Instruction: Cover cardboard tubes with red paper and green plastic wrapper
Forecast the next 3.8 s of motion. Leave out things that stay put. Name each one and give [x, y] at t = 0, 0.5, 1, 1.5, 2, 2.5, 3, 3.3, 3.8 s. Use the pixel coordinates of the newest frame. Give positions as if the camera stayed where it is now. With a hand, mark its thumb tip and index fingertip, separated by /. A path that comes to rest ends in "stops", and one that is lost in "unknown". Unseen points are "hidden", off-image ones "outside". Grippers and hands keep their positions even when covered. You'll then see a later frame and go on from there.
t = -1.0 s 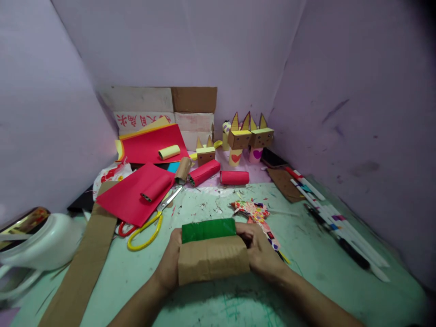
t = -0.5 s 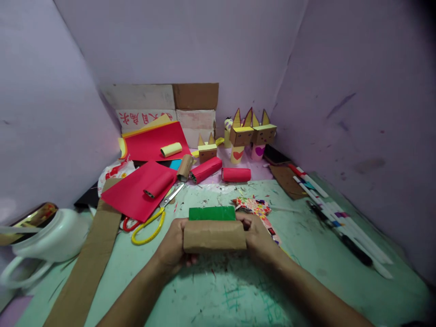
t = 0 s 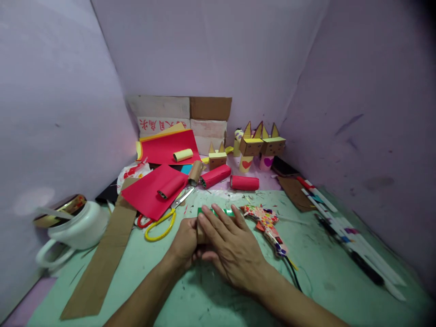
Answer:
brown cardboard piece with green printed side: [206, 227] [206, 235] [206, 220] [210, 227] [199, 217] [200, 217] [200, 218] [200, 218] [213, 224]
red paper-covered tube: [245, 183] [245, 183] [241, 182] [224, 205] [220, 221] [228, 220] [230, 220] [232, 219] [243, 187]
left hand: [214, 228]/[212, 233] [214, 231]/[213, 238] [195, 215]/[198, 222] [199, 216]/[201, 230] [199, 226]/[197, 232] [198, 227]/[195, 234] [199, 228]/[195, 234] [200, 229]/[198, 234] [214, 231]/[216, 231]
right hand: [204, 252]/[200, 218] [207, 251]/[198, 224] [239, 184]/[238, 178] [225, 214]/[217, 192] [224, 237]/[211, 212] [231, 237]/[217, 213] [233, 236]/[218, 212] [234, 231]/[222, 209] [244, 191]/[240, 179]

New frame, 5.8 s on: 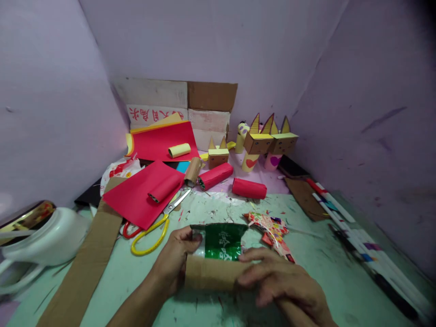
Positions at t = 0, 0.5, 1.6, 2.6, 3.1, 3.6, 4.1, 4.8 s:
brown cardboard piece with green printed side: [218, 260] [216, 275] hidden [220, 270] [221, 271] [222, 269] [222, 266] [221, 262]
colorful patterned hot glue gun: [271, 229] [271, 229] [299, 237] [231, 239] [235, 239] [242, 241] [249, 241] [262, 241]
right hand: [275, 295]/[255, 308] outside [286, 248]/[289, 249] [230, 261]/[226, 256] [234, 261]/[235, 265] [243, 261]/[245, 268] [250, 261]/[252, 269] [263, 263]/[265, 267]

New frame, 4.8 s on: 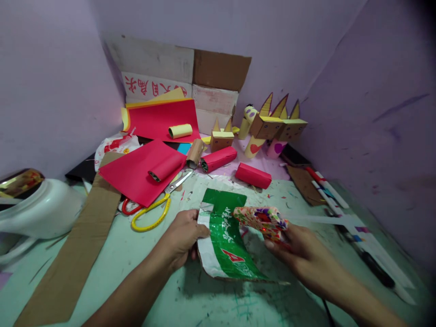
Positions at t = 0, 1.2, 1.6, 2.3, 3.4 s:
colorful patterned hot glue gun: [266, 221] [266, 221] [272, 222] [283, 218] [271, 198]
right hand: [265, 240]/[266, 244] [269, 240]/[268, 243] [273, 241]/[272, 243] [281, 235]/[280, 226] [285, 203]/[285, 195]

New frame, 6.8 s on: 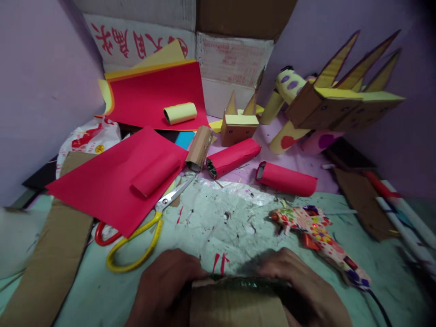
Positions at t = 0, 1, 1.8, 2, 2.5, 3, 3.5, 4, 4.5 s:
brown cardboard piece with green printed side: [237, 303] outside [286, 314] outside [234, 306] [233, 281] [218, 283] [225, 293] [222, 283]
red paper-covered tube: [287, 179] [287, 179] [287, 179] [287, 179] [287, 179] [287, 179] [282, 174] [282, 320] [275, 310]
left hand: [197, 283]/[205, 281] outside outside/[220, 290] unknown
right hand: [263, 300]/[252, 286] outside outside/[268, 288] outside/[254, 299] outside/[238, 300] [262, 297]/[247, 265] [276, 185]/[277, 170] outside/[261, 285] outside/[251, 286]

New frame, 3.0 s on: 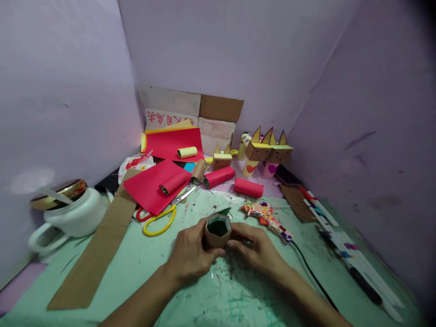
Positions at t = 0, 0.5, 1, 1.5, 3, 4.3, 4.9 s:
brown cardboard piece with green printed side: [218, 230] [210, 227] [213, 233] [212, 231] [211, 233] [212, 236] [201, 226]
red paper-covered tube: [249, 188] [245, 182] [239, 235] [236, 234] [236, 236] [240, 236] [252, 177]
left hand: [221, 250]/[217, 223] [212, 240]/[209, 217] [215, 251]/[214, 224] [217, 249]/[213, 222] [220, 245]/[219, 224] [221, 247]/[218, 225] [209, 244]/[205, 222]
right hand: [231, 233]/[225, 222] [243, 188]/[243, 181] [227, 255]/[230, 223] [226, 254]/[226, 225] [228, 256]/[227, 228] [231, 251]/[230, 227] [235, 212]/[238, 185]

